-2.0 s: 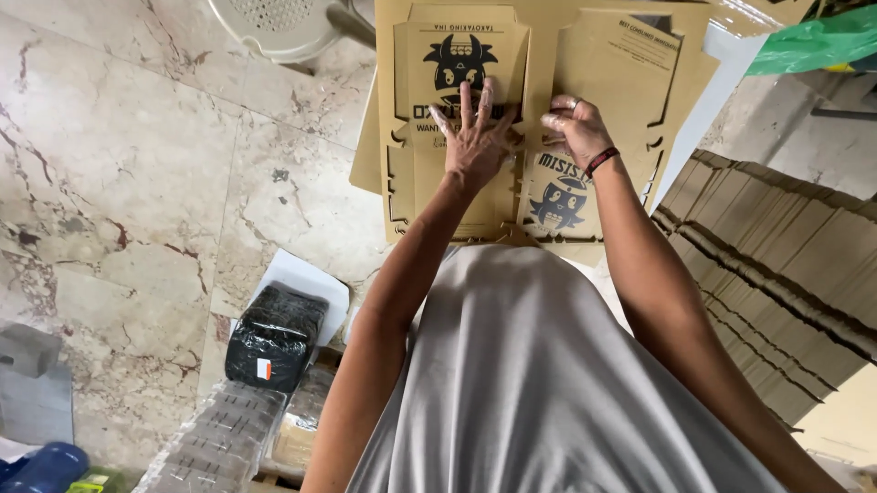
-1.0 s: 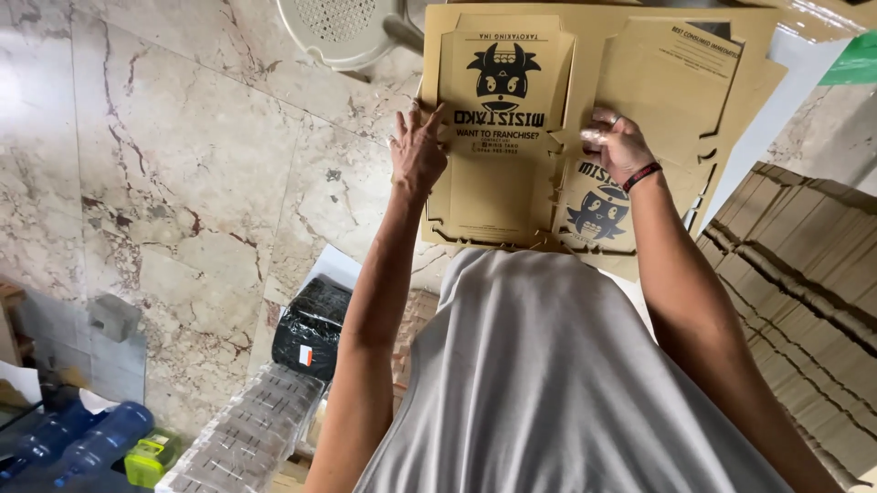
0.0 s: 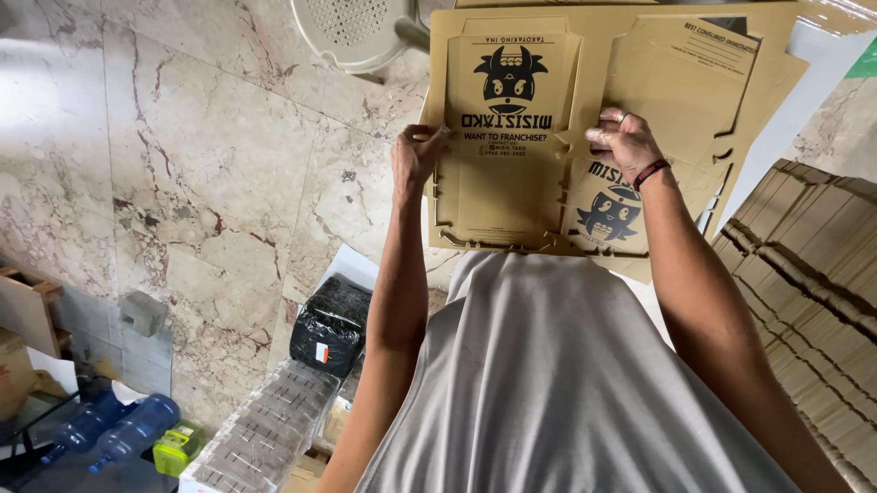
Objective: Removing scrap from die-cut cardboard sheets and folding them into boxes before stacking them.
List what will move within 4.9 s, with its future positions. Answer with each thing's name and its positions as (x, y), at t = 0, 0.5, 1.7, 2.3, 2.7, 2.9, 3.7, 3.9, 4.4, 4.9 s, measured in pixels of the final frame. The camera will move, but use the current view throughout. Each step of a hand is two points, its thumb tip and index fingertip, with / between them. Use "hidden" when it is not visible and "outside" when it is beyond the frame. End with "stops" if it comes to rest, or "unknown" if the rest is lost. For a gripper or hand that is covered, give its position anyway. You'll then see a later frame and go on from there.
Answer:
brown cardboard scrap frame: (582, 133) (581, 135) (577, 138) (578, 141) (576, 130) (572, 141) (580, 133) (580, 139) (595, 139) (611, 152)
left hand: (452, 131)/(434, 128) (446, 158)/(455, 111) (430, 121)/(454, 104) (425, 131)/(442, 120) (435, 130)/(451, 116) (435, 127)/(447, 111) (445, 148)/(458, 125) (450, 148)/(462, 129) (458, 100)/(466, 101) (489, 96)/(482, 112)
right hand: (584, 132)/(596, 117) (585, 133)/(598, 120) (579, 136)/(587, 116) (578, 136)/(587, 114) (574, 129)/(590, 111) (580, 128)/(592, 111) (746, 181)/(728, 134) (738, 178)/(729, 139) (760, 185)/(745, 162) (756, 207)/(758, 182)

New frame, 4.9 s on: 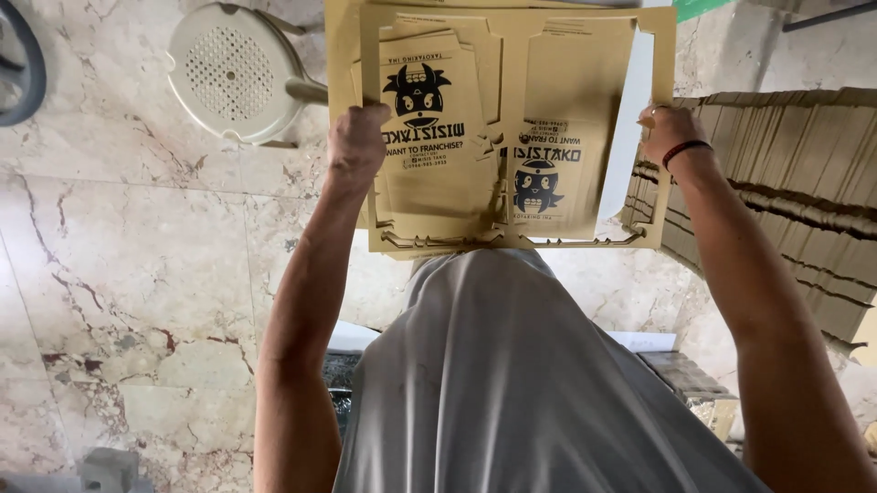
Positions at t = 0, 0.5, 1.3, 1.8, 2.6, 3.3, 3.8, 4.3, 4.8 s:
brown cardboard scrap frame: (511, 130) (533, 60) outside outside outside stops
bunch of printed cardboard box blanks: (432, 151) (432, 151) (432, 151) (432, 151) (423, 144) (430, 161) (526, 168) outside outside
left hand: (386, 116)/(385, 132) (335, 47)/(359, 28) outside outside (422, 87)/(409, 31) (338, 135)/(332, 126) (437, 136)/(434, 118) outside outside
right hand: (649, 138)/(642, 117) (770, 85)/(745, 42) outside outside (530, 289)/(531, 283) (529, 223)/(524, 211) (606, 265)/(608, 254) outside outside

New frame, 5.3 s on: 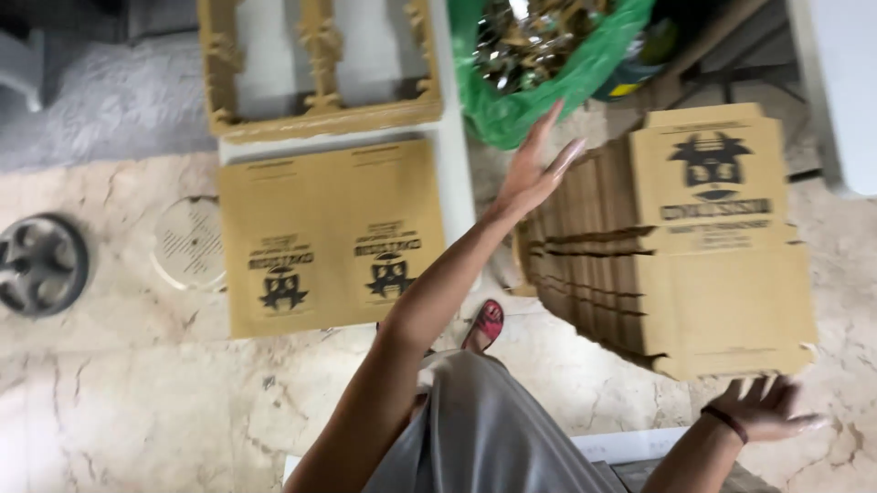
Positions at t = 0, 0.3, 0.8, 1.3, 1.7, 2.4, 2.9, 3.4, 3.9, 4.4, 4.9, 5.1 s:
bunch of printed die-cut cardboard sheets: (333, 236) (333, 236) (333, 236) (311, 234) (299, 229) (292, 224) (324, 231) (332, 221) (331, 217) (346, 236) (308, 219) (292, 222)
left hand: (576, 152)/(558, 109) (365, 315)/(365, 305) (274, 338)/(269, 324) (254, 314)/(223, 293) (262, 319)/(232, 293) (244, 319)/(218, 297) (285, 217)/(276, 188) (397, 111)/(401, 109) (391, 102)/(394, 105) (244, 249)/(208, 230) (248, 295)/(236, 283) (240, 296)/(222, 285)
right hand: (814, 416)/(776, 388) (518, 330)/(524, 334) (463, 304)/(471, 301) (440, 290)/(465, 301) (438, 291)/(447, 301) (436, 289)/(448, 298) (429, 287)/(446, 303) (440, 290)/(453, 292) (440, 284)/(454, 286) (455, 292)/(464, 292) (436, 274)/(453, 293) (432, 272)/(447, 292)

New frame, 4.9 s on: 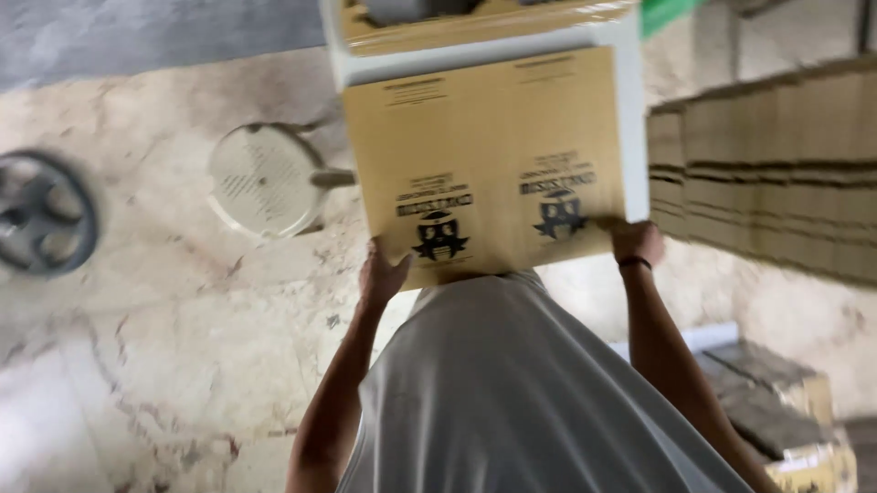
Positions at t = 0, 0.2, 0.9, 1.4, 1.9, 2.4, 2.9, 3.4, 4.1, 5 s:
bunch of printed die-cut cardboard sheets: (489, 167) (480, 173) (484, 169) (491, 198) (505, 206) (499, 196) (497, 195) (503, 190) (500, 201) (491, 207)
left hand: (415, 256)/(388, 243) (418, 260)/(381, 246) (405, 266)/(370, 246) (386, 287)/(373, 272) (520, 282)/(500, 248) (571, 267)/(601, 215) (570, 256)/(601, 216) (583, 239)/(611, 214) (618, 237)/(611, 164) (597, 187)/(578, 126)
right hand: (614, 220)/(625, 238) (616, 219)/(625, 239) (612, 224)/(613, 223) (600, 261)/(597, 262) (613, 279)/(596, 277) (589, 273)/(583, 287) (594, 271)/(590, 285) (599, 275)/(595, 287) (617, 237)/(620, 261) (607, 204)/(601, 226)

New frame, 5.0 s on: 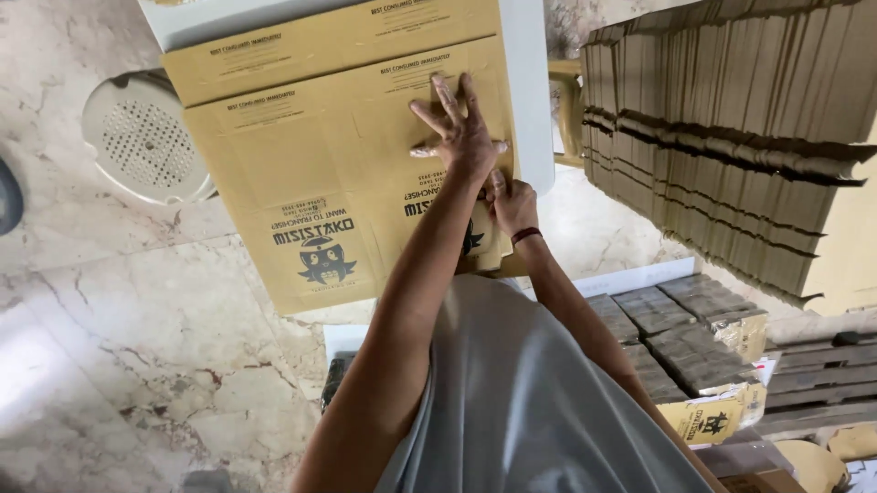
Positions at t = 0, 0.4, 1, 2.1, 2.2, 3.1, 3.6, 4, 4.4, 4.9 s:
bunch of printed die-cut cardboard sheets: (363, 178) (371, 174) (371, 173) (368, 173) (368, 172) (367, 159) (369, 168) (370, 171) (369, 167) (380, 179)
left hand: (495, 145)/(462, 74) (498, 153)/(465, 85) (480, 165)/(462, 97) (493, 146)/(449, 89) (497, 145)/(450, 89) (458, 158)/(475, 93) (461, 155)/(494, 111) (485, 150)/(493, 112) (474, 159)/(495, 104) (338, 230)/(316, 195)
right hand: (494, 172)/(487, 198) (500, 160)/(501, 185) (509, 159)/(494, 183) (490, 166)/(493, 192) (491, 167)/(493, 196) (499, 134)/(491, 164) (488, 128)/(495, 152) (494, 107)/(500, 139) (513, 138)/(513, 146) (503, 279)/(494, 276)

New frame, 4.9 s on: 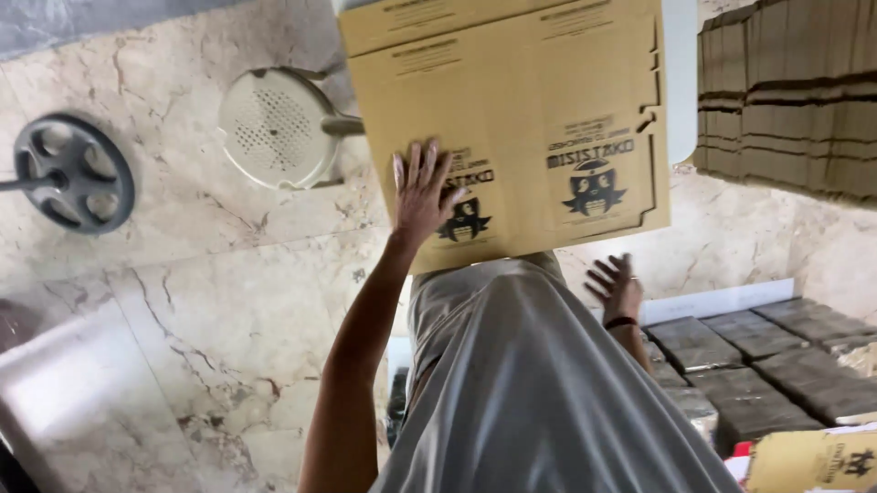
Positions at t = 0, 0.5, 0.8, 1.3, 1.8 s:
bunch of printed die-cut cardboard sheets: (518, 137) (498, 151) (502, 165) stops
left hand: (468, 192)/(453, 153) (467, 239)/(473, 196) (478, 235)/(494, 175) (498, 247)/(491, 168) (480, 234)/(492, 173)
right hand: (622, 257)/(607, 259) (478, 251)/(488, 262) (481, 256)/(491, 259) (488, 254)/(499, 259) (476, 255)/(481, 260)

